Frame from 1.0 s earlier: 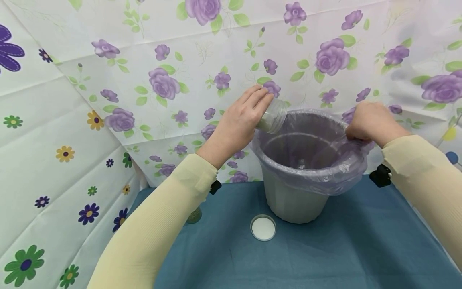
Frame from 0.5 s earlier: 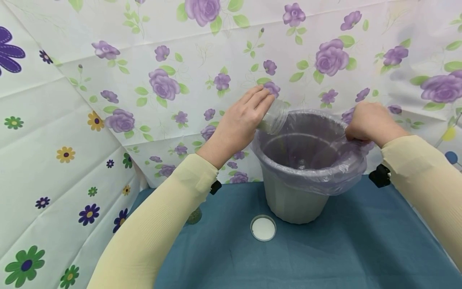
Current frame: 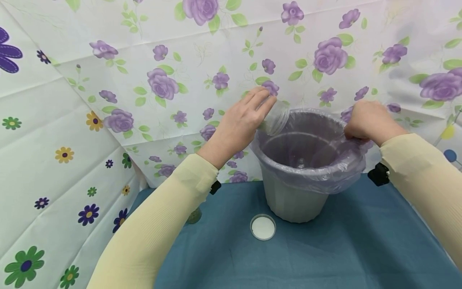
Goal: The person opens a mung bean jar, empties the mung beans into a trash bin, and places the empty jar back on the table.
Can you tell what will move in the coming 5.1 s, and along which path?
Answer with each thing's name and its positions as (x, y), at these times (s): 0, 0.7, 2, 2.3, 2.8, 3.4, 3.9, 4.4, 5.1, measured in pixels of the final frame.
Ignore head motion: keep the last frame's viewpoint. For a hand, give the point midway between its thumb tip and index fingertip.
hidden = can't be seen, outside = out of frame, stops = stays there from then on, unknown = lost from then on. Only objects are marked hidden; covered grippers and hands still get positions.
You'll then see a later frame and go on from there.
left hand: (262, 106) (263, 107) (267, 110) (267, 109) (267, 112) (268, 114) (270, 109) (270, 104) (266, 111)

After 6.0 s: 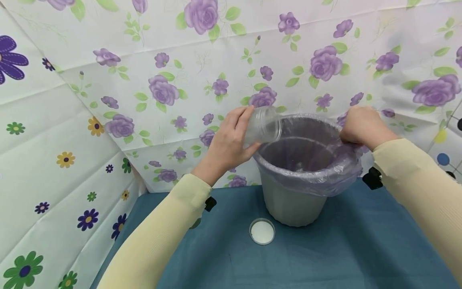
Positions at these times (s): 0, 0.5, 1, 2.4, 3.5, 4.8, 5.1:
clear plastic jar: (261, 126) (241, 129) (218, 146) (231, 197) stops
left hand: (254, 126) (238, 131) (219, 146) (232, 197) (221, 201) (192, 206) (170, 205)
right hand: (344, 134) (344, 133) (344, 134) (337, 141) (355, 161) (293, 233) (290, 235)

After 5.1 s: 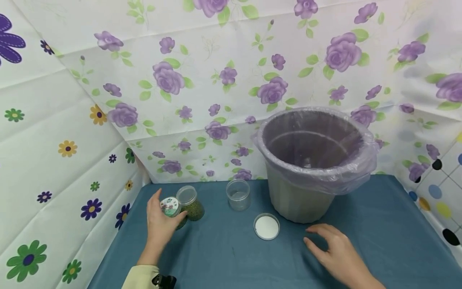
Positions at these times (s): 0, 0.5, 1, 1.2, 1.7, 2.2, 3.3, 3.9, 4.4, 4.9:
wide clear jar of mung beans: (175, 216) (172, 214) (164, 216) (153, 212) (168, 208) (228, 219) (258, 232) stops
jar lid with flower label: (170, 206) (168, 208) (160, 210) (150, 206) (165, 195) (235, 208) (272, 225) (272, 226) (271, 227) (269, 228)
left hand: (174, 199) (170, 207) (164, 209) (155, 204) (171, 197) (229, 209) (262, 224) stops
right hand: (297, 232) (295, 238) (296, 235) (297, 231) (295, 225) (279, 222) (261, 221) (260, 223) stops

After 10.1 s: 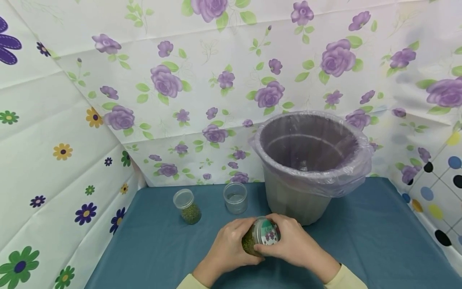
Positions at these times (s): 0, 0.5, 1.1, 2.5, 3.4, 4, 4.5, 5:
wide clear jar of mung beans: (253, 238) (252, 237) (245, 230) (244, 230) (240, 229) (238, 226) (232, 214) (218, 194)
jar lid with flower label: (269, 233) (270, 233) (283, 230) (289, 238) (290, 243) stops
left hand: (258, 235) (258, 234) (247, 226) (244, 227) (240, 226) (239, 223) (234, 211) (220, 191)
right hand: (254, 230) (257, 228) (272, 225) (281, 232) (287, 243) (290, 233) (324, 202) (384, 141)

